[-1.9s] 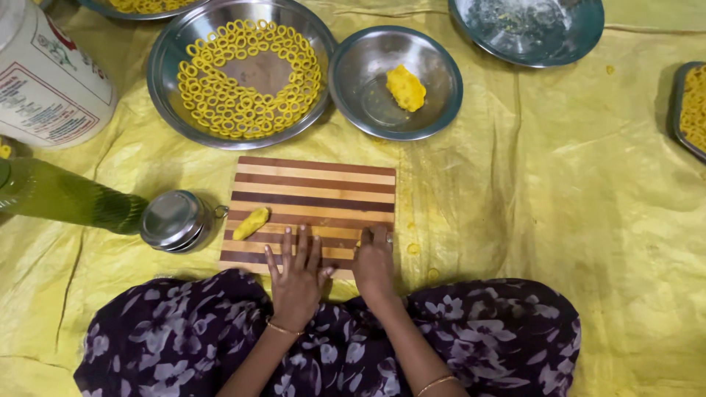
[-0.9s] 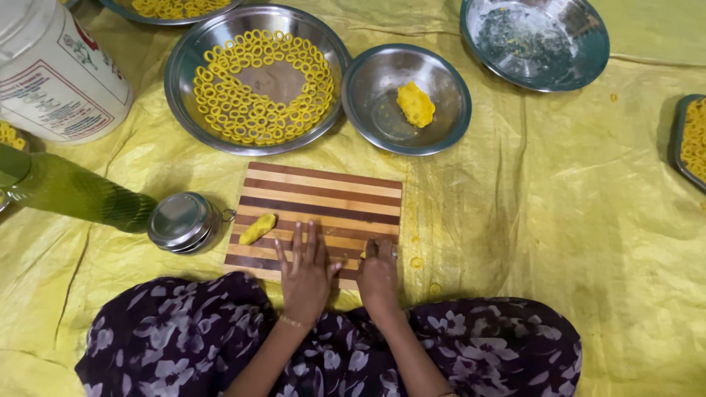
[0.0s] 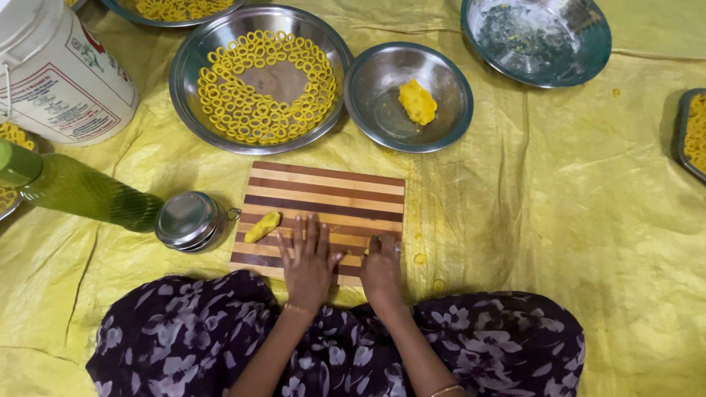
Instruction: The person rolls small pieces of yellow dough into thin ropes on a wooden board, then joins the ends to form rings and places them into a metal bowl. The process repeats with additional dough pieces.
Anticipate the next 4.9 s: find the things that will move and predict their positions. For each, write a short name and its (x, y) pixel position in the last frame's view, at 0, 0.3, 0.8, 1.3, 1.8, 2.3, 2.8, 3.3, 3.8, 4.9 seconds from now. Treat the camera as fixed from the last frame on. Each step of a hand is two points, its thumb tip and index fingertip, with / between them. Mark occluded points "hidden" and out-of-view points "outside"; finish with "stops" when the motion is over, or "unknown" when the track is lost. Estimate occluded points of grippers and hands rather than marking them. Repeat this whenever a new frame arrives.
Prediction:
left hand: (344, 253)/(324, 224) (348, 273)/(330, 242) (360, 249)/(339, 219) (357, 243)/(339, 213) (353, 248)/(334, 218) (324, 272)/(308, 243) (290, 263)/(290, 235) (297, 266)/(288, 230) (294, 260)/(290, 228) (296, 257)/(292, 233)
right hand: (369, 262)/(377, 236) (373, 269)/(378, 237) (371, 263)/(378, 235) (371, 264)/(378, 237) (366, 264)/(375, 239) (360, 261)/(362, 250) (328, 256)/(341, 227) (316, 200)/(336, 170) (324, 187)/(345, 162) (335, 165)/(354, 140)

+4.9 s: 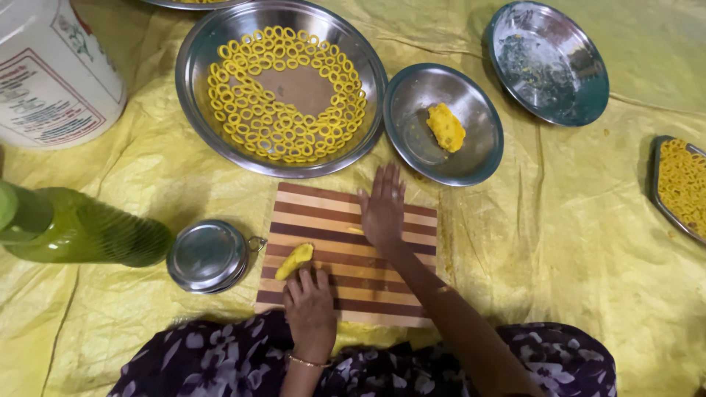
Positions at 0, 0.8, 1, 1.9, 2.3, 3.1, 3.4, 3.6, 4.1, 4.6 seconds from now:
thin yellow dough rope: hidden (360, 234) (359, 234) (375, 286) (381, 272) (369, 300) (370, 293) (360, 301) (372, 295) (373, 305)
left hand: (319, 298)/(316, 270) (320, 298)/(318, 268) (323, 300)/(317, 269) (320, 305)/(317, 273) (324, 298)/(318, 275) (317, 310)/(316, 280) (317, 309)/(315, 279) (317, 306)/(317, 278) (321, 307)/(321, 277) (342, 315)/(355, 289)
right hand: (360, 193)/(382, 168) (361, 194)/(373, 165) (362, 197)/(378, 169) (340, 263)/(352, 229) (330, 218)/(348, 189) (376, 272)/(390, 241) (377, 227)/(395, 200) (360, 265)/(376, 235) (391, 288)/(394, 269) (382, 309)/(382, 303)

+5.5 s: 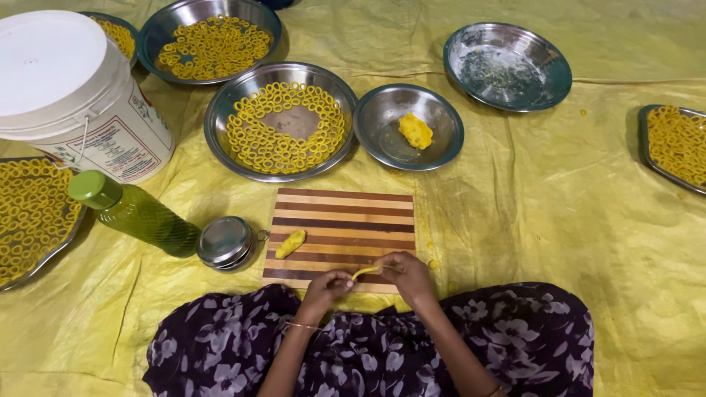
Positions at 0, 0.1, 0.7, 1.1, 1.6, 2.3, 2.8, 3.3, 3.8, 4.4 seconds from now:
thin yellow dough rope: (367, 270) (369, 274) (364, 277) (365, 278) (364, 279) (356, 273) (350, 274) (354, 270) (350, 270) (346, 268)
left hand: (351, 286)/(354, 280) (350, 283)/(353, 278) (356, 284)/(357, 277) (358, 285)/(360, 276) (359, 286)/(358, 279) (349, 277)/(354, 272) (349, 279)/(349, 277) (348, 275)/(355, 266) (344, 272)/(352, 265) (342, 272)/(347, 270)
right hand: (379, 272)/(378, 268) (377, 278)/(376, 273) (371, 281)/(370, 274) (372, 280)/(370, 274) (372, 280)/(370, 273) (383, 266)/(372, 255) stops

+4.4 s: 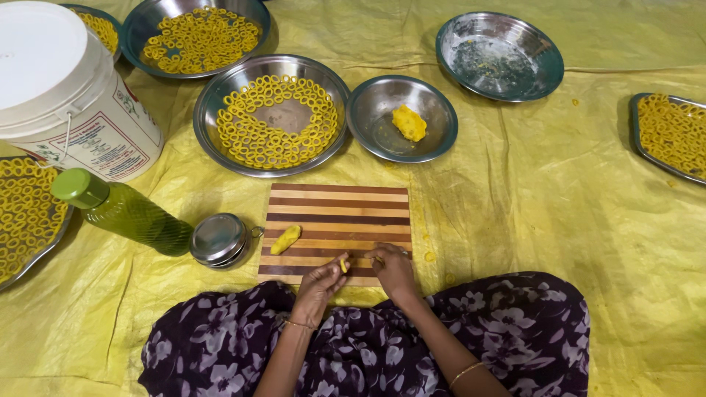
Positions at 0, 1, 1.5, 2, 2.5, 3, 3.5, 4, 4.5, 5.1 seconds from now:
oblong lump of yellow dough: (286, 239) (286, 239) (291, 230) (299, 233) (329, 244) (352, 289) (350, 294) (347, 295) (339, 307) (334, 313)
thin yellow dough rope: (343, 265) (356, 277) (357, 276) hidden hidden hidden hidden hidden hidden hidden
left hand: (339, 269)/(344, 267) (352, 282)/(354, 273) (303, 242)/(301, 237) (307, 241)/(298, 225) (331, 245)/(321, 225) (356, 284)/(363, 264) (352, 290)/(360, 268) (349, 286)/(349, 267) (339, 291)/(340, 276) (346, 298)/(347, 272)
right hand: (375, 263)/(369, 255) (359, 280)/(351, 275) (360, 274)/(351, 267) (338, 140)/(331, 133) (347, 228)/(340, 215) (360, 292)/(354, 275) (361, 301)/(351, 283) (365, 287)/(355, 283) (356, 308)/(344, 292) (344, 305)/(340, 301)

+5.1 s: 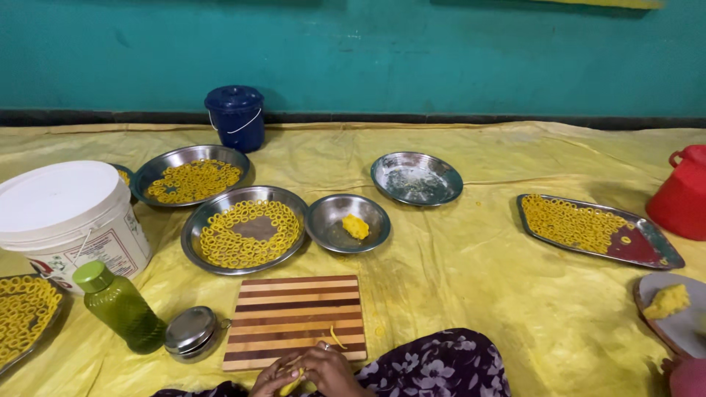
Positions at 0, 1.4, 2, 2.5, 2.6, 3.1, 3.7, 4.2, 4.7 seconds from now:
oblong lump of yellow dough: (292, 383) hidden (310, 354) (258, 300) (257, 299) (262, 291) (263, 285) (261, 299) (247, 302)
short yellow dough strand: (335, 337) (335, 337) (335, 337) (335, 337) (338, 329) (335, 337) (328, 339) (330, 336) (323, 346)
small yellow dough ball: hidden hidden hidden (346, 328) (345, 319) (341, 346) (334, 343) (336, 339) (331, 348)
left hand: (303, 367)/(305, 346) (305, 364)/(309, 339) (315, 352)/(314, 342) (259, 312)/(257, 297) (255, 318)/(255, 298) (259, 315)/(259, 304) (264, 317)/(257, 303) (267, 330)/(255, 318) (296, 339)/(301, 321)
right hand: (301, 373)/(297, 370) (300, 370)/(297, 369) (326, 345)/(321, 341) (351, 329)/(350, 323) (346, 333)/(345, 330) (340, 348)/(342, 332) (339, 342)/(339, 337) (340, 335)/(336, 333) (338, 347)/(333, 340)

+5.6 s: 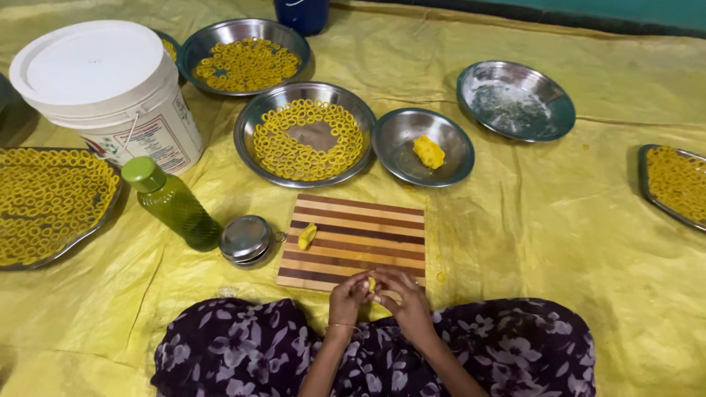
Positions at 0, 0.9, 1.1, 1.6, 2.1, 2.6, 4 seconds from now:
small yellow dough ball: (372, 285) (377, 281) (376, 282) (374, 286) (362, 289) (370, 290) (382, 320)
left hand: (368, 283)/(370, 273) (368, 280)/(371, 266) (373, 279)/(376, 268) (371, 289)/(371, 275) (359, 284)/(360, 273) (357, 284)/(358, 271) (350, 279)/(391, 267)
right hand: (376, 298)/(376, 276) (379, 287)/(384, 277) (378, 288)/(382, 277) (376, 291)/(381, 284) (368, 297)/(372, 278) (369, 298)/(369, 286) (440, 252)/(453, 236)

